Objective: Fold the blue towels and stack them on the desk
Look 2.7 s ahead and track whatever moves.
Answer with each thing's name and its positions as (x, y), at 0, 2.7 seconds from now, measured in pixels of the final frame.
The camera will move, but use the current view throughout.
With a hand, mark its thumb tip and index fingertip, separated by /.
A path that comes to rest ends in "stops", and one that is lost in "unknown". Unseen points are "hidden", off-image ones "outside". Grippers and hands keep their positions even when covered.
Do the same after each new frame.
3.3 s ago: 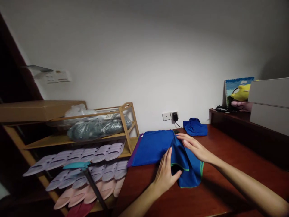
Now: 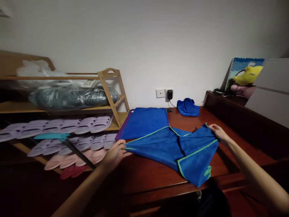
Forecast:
blue towel with green trim: (181, 151) (165, 156)
left hand: (129, 146)/(124, 145) (115, 168)/(125, 156)
right hand: (208, 126)/(210, 129) (230, 148)/(226, 142)

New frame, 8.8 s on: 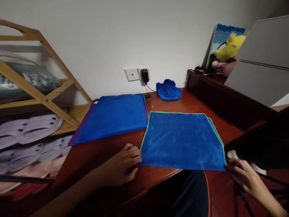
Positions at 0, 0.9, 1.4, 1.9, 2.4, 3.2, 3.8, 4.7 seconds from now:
blue towel with green trim: (182, 140) (177, 140) (180, 140) (180, 139) (181, 135) (182, 136) (182, 134) (184, 131)
right hand: (232, 174)/(229, 170) (205, 115)/(205, 115) (212, 121)/(212, 120) (209, 120)/(211, 119) (210, 113)/(208, 112) (201, 119)/(201, 112) (208, 115)/(215, 119) (214, 105)/(214, 106)

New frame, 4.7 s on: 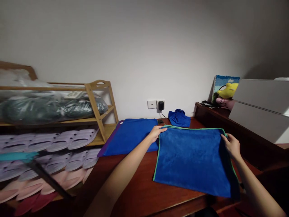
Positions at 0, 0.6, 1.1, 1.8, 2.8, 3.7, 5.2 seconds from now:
blue towel with green trim: (194, 158) (164, 144) (139, 137) (136, 131) (140, 138) (139, 137) (137, 136)
left hand: (169, 129)/(168, 129) (136, 121)/(135, 119) (105, 112)/(106, 113) (108, 104)/(110, 108) (117, 120)/(118, 121) (125, 123)/(124, 119) (120, 149)/(121, 141)
right hand: (221, 134)/(222, 136) (201, 123)/(201, 123) (175, 113)/(174, 116) (164, 107)/(165, 110) (159, 120)/(160, 121) (149, 121)/(152, 118) (152, 144)/(153, 136)

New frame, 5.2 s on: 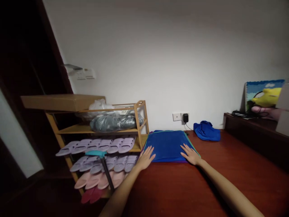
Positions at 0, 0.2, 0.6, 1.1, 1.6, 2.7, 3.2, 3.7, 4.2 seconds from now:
plain royal blue towel: (207, 131) (207, 131) (207, 131) (207, 131) (208, 132) (216, 178) (207, 196) (204, 201) (196, 197)
right hand: (181, 154)/(181, 146) (181, 153)/(180, 145) (194, 144)/(194, 142) (200, 140)/(204, 142) (205, 141)/(204, 142) outside/(214, 207) outside/(221, 206) outside (235, 198)/(234, 190)

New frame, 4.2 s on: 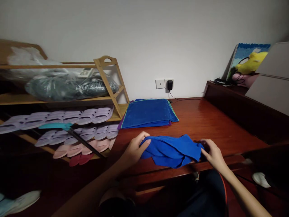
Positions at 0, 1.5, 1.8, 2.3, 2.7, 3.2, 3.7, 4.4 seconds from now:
plain royal blue towel: (172, 151) (176, 161) (166, 149) (173, 148) (172, 140) stops
left hand: (150, 140)/(149, 142) (121, 120)/(120, 120) (120, 124)/(120, 125) (122, 121)/(123, 122) (126, 115)/(125, 117) (125, 117)/(125, 114) (138, 140)/(139, 127) (126, 160)/(134, 156)
right hand: (201, 146)/(201, 142) (230, 147)/(230, 150) (226, 131)/(227, 135) (208, 119)/(214, 120) (202, 113)/(207, 113) (203, 111)/(205, 109) (197, 122)/(197, 116) (203, 143)/(200, 130)

